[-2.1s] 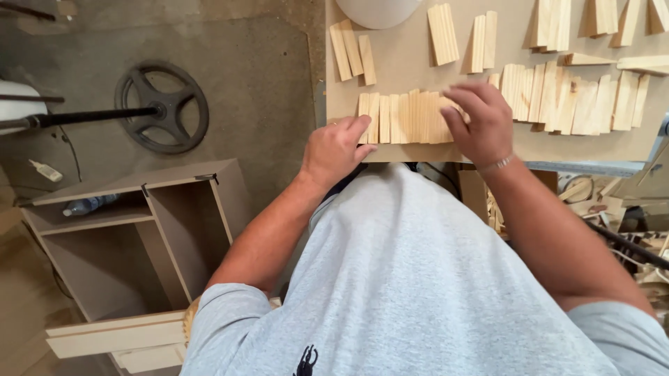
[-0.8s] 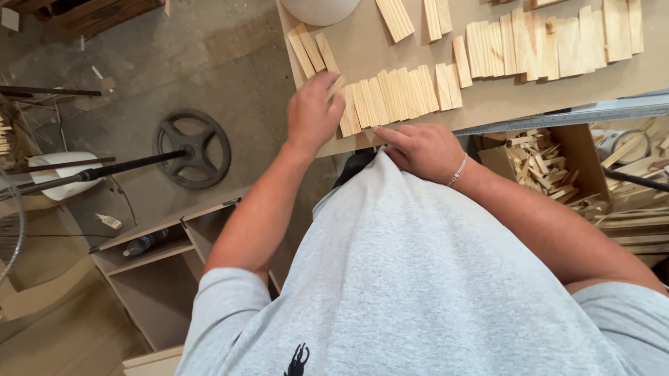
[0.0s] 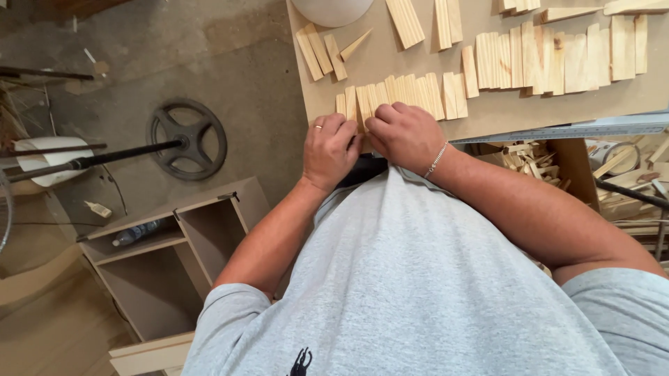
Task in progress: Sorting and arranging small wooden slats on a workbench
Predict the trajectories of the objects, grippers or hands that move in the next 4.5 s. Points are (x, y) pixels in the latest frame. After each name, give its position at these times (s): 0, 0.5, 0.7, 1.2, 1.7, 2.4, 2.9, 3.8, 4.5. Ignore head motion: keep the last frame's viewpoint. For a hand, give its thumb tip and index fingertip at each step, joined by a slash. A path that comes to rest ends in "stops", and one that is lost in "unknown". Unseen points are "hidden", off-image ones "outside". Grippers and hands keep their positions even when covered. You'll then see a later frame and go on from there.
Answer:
small wooden wedge: (341, 107) (331, 113) (331, 113) (331, 113) (331, 113) (331, 113) (331, 113) (338, 120) (326, 127)
small wooden wedge: (351, 104) (340, 106) (339, 108) (343, 110) (343, 110) (343, 110) (343, 110) (345, 108) (333, 121)
small wooden wedge: (364, 103) (354, 104) (356, 127) (361, 123) (360, 111) (369, 119) (362, 107) (362, 107) hidden
left hand: (360, 135)/(354, 133) (345, 137)/(337, 131) (343, 139)/(335, 132) (361, 144)/(352, 144) (371, 135)/(366, 132) (370, 106)/(369, 107) (359, 145)/(341, 115) (349, 134)/(341, 121) (329, 139)/(320, 127)
right hand: (368, 132)/(377, 129) (351, 127)/(361, 120) (358, 125)/(360, 116) (394, 156)/(401, 148) (402, 162)/(407, 155) (417, 160)/(416, 154) (470, 128)/(481, 107) (377, 137)/(367, 115) (336, 126)/(345, 122)

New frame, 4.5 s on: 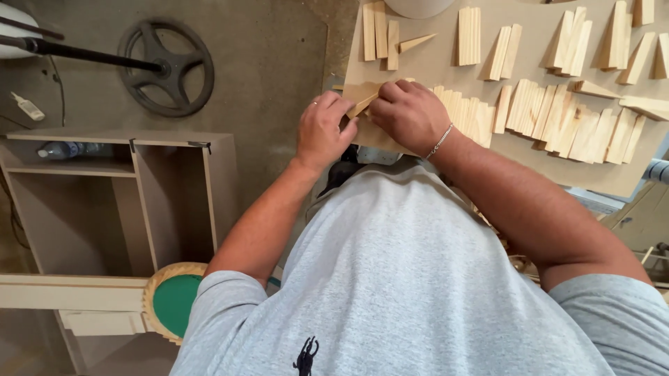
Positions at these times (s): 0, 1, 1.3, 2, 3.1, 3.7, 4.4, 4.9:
small wooden wedge: (354, 109) (373, 106) (370, 104) (371, 111) (365, 113) (356, 108) (357, 116) (362, 116)
small wooden wedge: (363, 106) (379, 110) (375, 111) (377, 115) (376, 112) (364, 108) (370, 112) (374, 114)
small wooden wedge: hidden (377, 132) (373, 134) (389, 121) (396, 108) (376, 107) (389, 103) (389, 103)
left hand: (356, 122)/(353, 106) (365, 127)/(366, 106) (366, 127)/(365, 107) (361, 132)/(363, 111) (361, 134)/(359, 114) (355, 126)/(351, 106) (364, 133)/(363, 108) (360, 110)/(359, 98)
right hand: (372, 111)/(382, 110) (385, 131)/(391, 128) (383, 125)/(388, 126) (379, 149)/(383, 138) (383, 129)/(386, 122) (384, 102)/(392, 105) (383, 136)/(379, 130) (415, 123)/(420, 121)

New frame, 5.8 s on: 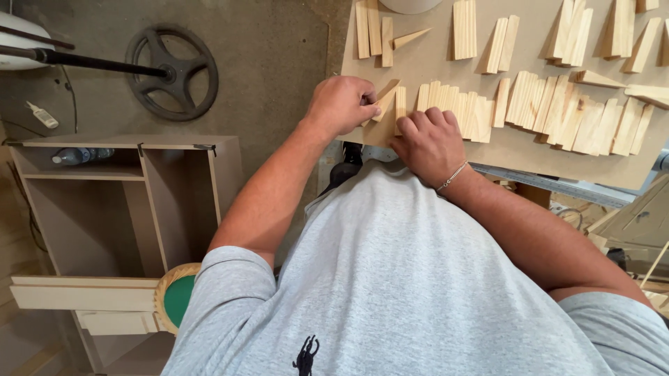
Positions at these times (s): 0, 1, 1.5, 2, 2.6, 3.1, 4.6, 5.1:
small wooden wedge: (385, 101) (383, 105) (383, 103) (386, 104) (384, 108) (384, 108) (385, 114) (384, 118)
small wooden wedge: (400, 108) (399, 93) (399, 92) (400, 91) (396, 97) stops
small wooden wedge: (422, 97) (422, 97) (422, 97) (422, 97) (422, 97) (428, 103) (415, 81) (415, 81)
left hand: (376, 109)/(370, 108) (378, 110)/(380, 99) (378, 109)/(380, 98) (378, 111)/(382, 100) (381, 100)/(383, 95) (375, 97)/(379, 87) (393, 102)/(394, 84) (392, 110)/(393, 88)
right hand: (395, 135)/(405, 129) (395, 120)/(399, 102) (395, 114)/(402, 115) (400, 110)/(402, 112) (415, 109)/(423, 99) (419, 139)/(423, 128) (419, 109)/(428, 99) (414, 108)/(423, 112)

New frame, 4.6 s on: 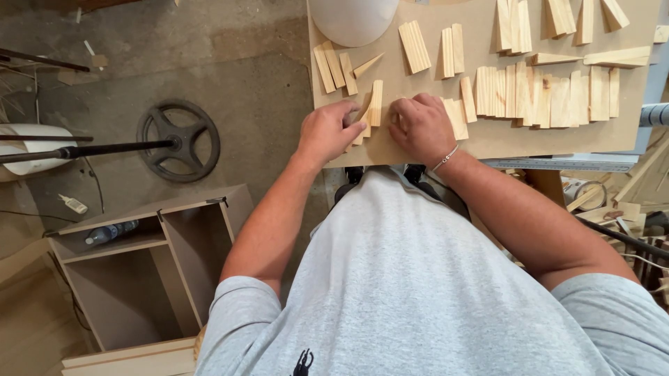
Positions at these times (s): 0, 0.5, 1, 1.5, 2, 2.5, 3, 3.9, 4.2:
right hand: (391, 125)/(395, 115) (384, 125)/(393, 127) (380, 123)/(389, 126) (391, 112)/(396, 92) (384, 121)/(381, 97) (396, 114)/(384, 100) (403, 110)/(389, 101) (377, 115)/(389, 108) (381, 115)/(381, 104)

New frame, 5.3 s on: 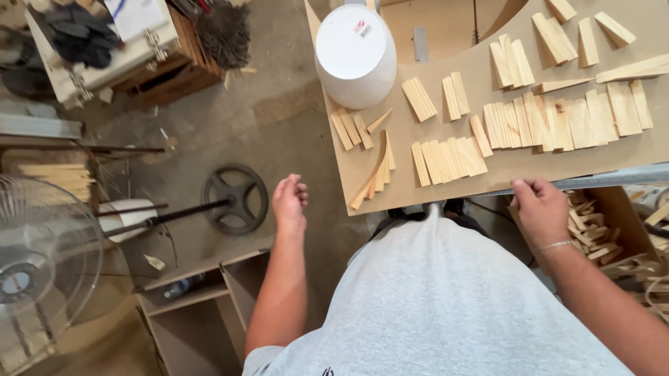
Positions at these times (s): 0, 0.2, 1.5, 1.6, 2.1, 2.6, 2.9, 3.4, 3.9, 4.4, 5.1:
white plastic bucket: (355, 55) (355, 55) (355, 55) (355, 55) (355, 55) (355, 55) (355, 55) (362, 84) (346, 125) (351, 146) (345, 148)
thin pointed wooden wedge: (377, 122) (377, 122) (406, 121) (448, 125) (571, 122) (616, 50) (606, 50) (606, 50) (606, 50) hidden hidden
bunch of three wooden slats: (351, 129) (351, 129) (342, 139) (342, 140) (502, 126) (542, 40) (523, 61) stops
left hand: (294, 178)/(298, 179) (326, 153)/(313, 145) (349, 157)/(339, 140) (348, 159)/(338, 141) (500, 152)/(505, 128) (574, 64)/(552, 45) (539, 71)/(524, 39) (395, 55)/(359, 24) (373, 103)/(330, 78) (367, 129)/(333, 102) (310, 145)/(295, 136)
right hand: (515, 183)/(511, 196) (506, 193)/(503, 201) (418, 127)/(421, 122) (455, 133)/(456, 130) (583, 132)/(587, 133) (625, 57)/(627, 57) (616, 72)/(621, 68) (474, 171)/(477, 170) (398, 208)/(400, 204) (380, 211)/(395, 162) (384, 182)/(398, 146)

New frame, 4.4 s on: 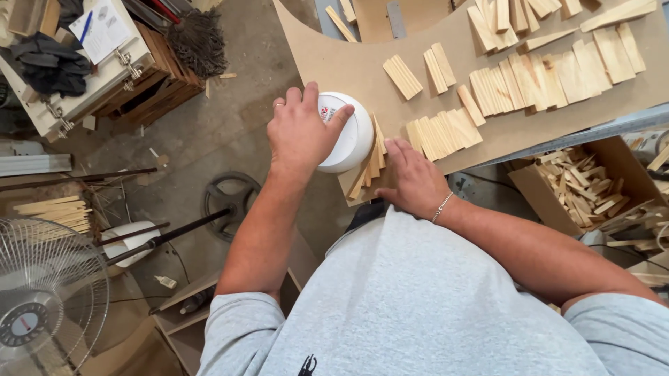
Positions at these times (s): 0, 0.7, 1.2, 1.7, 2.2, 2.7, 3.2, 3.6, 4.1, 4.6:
small wooden wedge: (359, 185) (359, 185) (357, 186) (359, 186) (358, 179) (346, 178) stops
small wooden wedge: (368, 175) (368, 175) (368, 175) (368, 175) (368, 175) (354, 178) (358, 175) stops
left hand: (351, 110)/(312, 88) (295, 135)/(279, 129) (363, 203)/(345, 185) (357, 202)/(347, 185) (354, 194)/(346, 182) (357, 198)/(344, 191) (366, 191)/(354, 185) (358, 198)/(345, 188) (354, 193)/(345, 187) (359, 195)/(350, 188)
right hand: (378, 193)/(386, 141) (378, 163)/(387, 125) (387, 141)/(378, 117) (390, 142)/(382, 119) (388, 144)/(384, 122) (388, 196)/(381, 187) (391, 190)/(386, 174) (389, 192)/(384, 177) (383, 201)/(378, 186) (385, 198)/(379, 182)

